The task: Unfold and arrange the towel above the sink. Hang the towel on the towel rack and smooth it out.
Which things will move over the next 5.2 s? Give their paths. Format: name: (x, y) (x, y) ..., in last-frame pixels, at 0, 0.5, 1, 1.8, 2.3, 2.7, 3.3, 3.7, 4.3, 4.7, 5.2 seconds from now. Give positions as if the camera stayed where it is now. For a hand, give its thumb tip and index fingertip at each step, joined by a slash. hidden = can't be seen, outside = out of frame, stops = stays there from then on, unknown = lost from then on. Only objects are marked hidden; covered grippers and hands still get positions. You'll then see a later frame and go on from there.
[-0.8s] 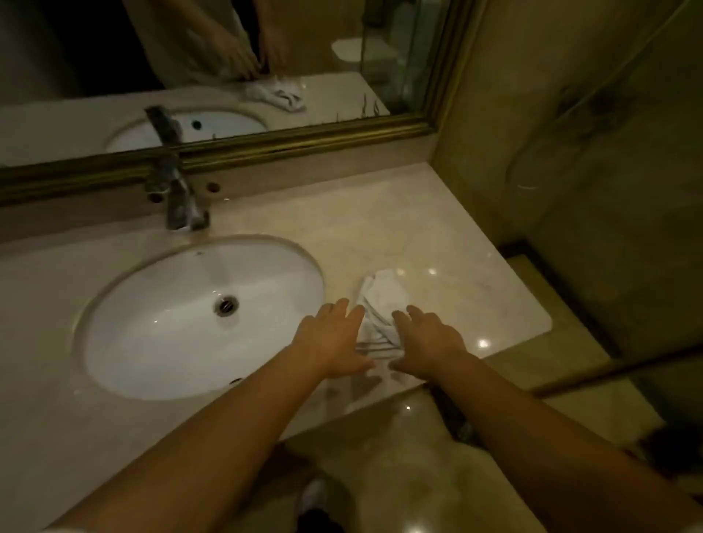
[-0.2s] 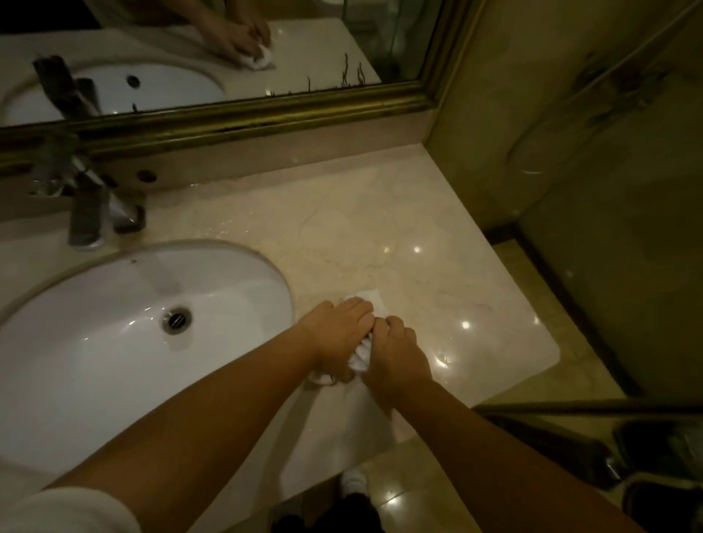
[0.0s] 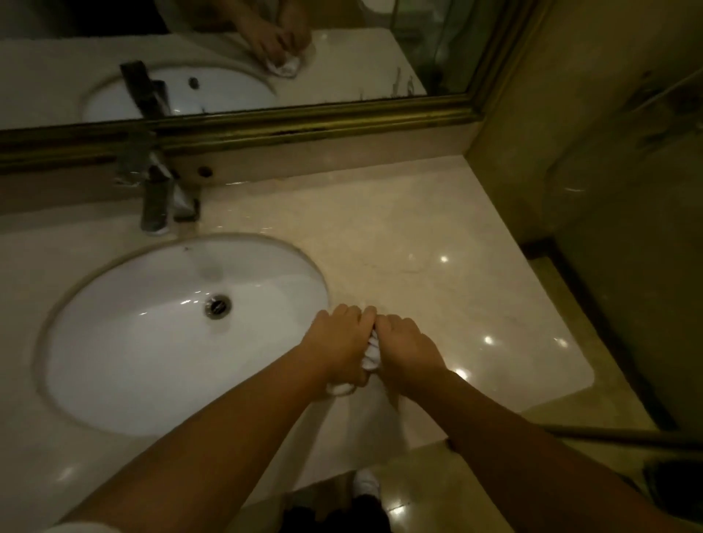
white towel with Welcome lettering: (369, 352) (178, 343) (158, 310) (126, 290) (216, 316) (366, 270) (391, 238) (355, 242) (273, 290) (309, 289) (356, 270)
left hand: (369, 379)/(369, 316) (198, 360)/(192, 327) (171, 314)/(149, 290) (123, 308)/(114, 250) (227, 273)/(233, 257) (382, 217)/(352, 236) (362, 148)/(348, 166) (303, 101)/(301, 102) (289, 100)/(281, 121) (321, 266)/(283, 192) (209, 251)/(204, 239)
right hand: (366, 351)/(370, 321) (198, 358)/(160, 295) (182, 294)/(124, 221) (129, 307)/(126, 266) (246, 317)/(216, 233) (384, 246)/(372, 232) (424, 107)/(441, 126) (404, 115)/(394, 121) (320, 116)/(310, 121) (251, 102)/(256, 106) (490, 4)/outside

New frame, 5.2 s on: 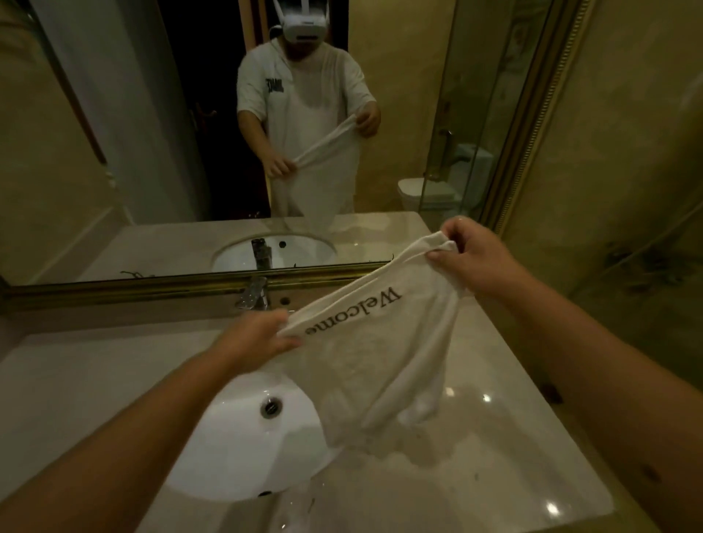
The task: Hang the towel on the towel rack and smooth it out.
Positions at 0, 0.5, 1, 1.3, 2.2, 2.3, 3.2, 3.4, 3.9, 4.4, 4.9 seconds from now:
white towel with Welcome lettering: (377, 352) (408, 290) (549, 408) outside hidden hidden hidden hidden hidden hidden hidden
left hand: (302, 341)/(300, 334) (320, 239)/(319, 233) (480, 263)/(476, 257) outside unknown
right hand: (425, 248)/(432, 240) (524, 221)/(532, 200) outside unknown

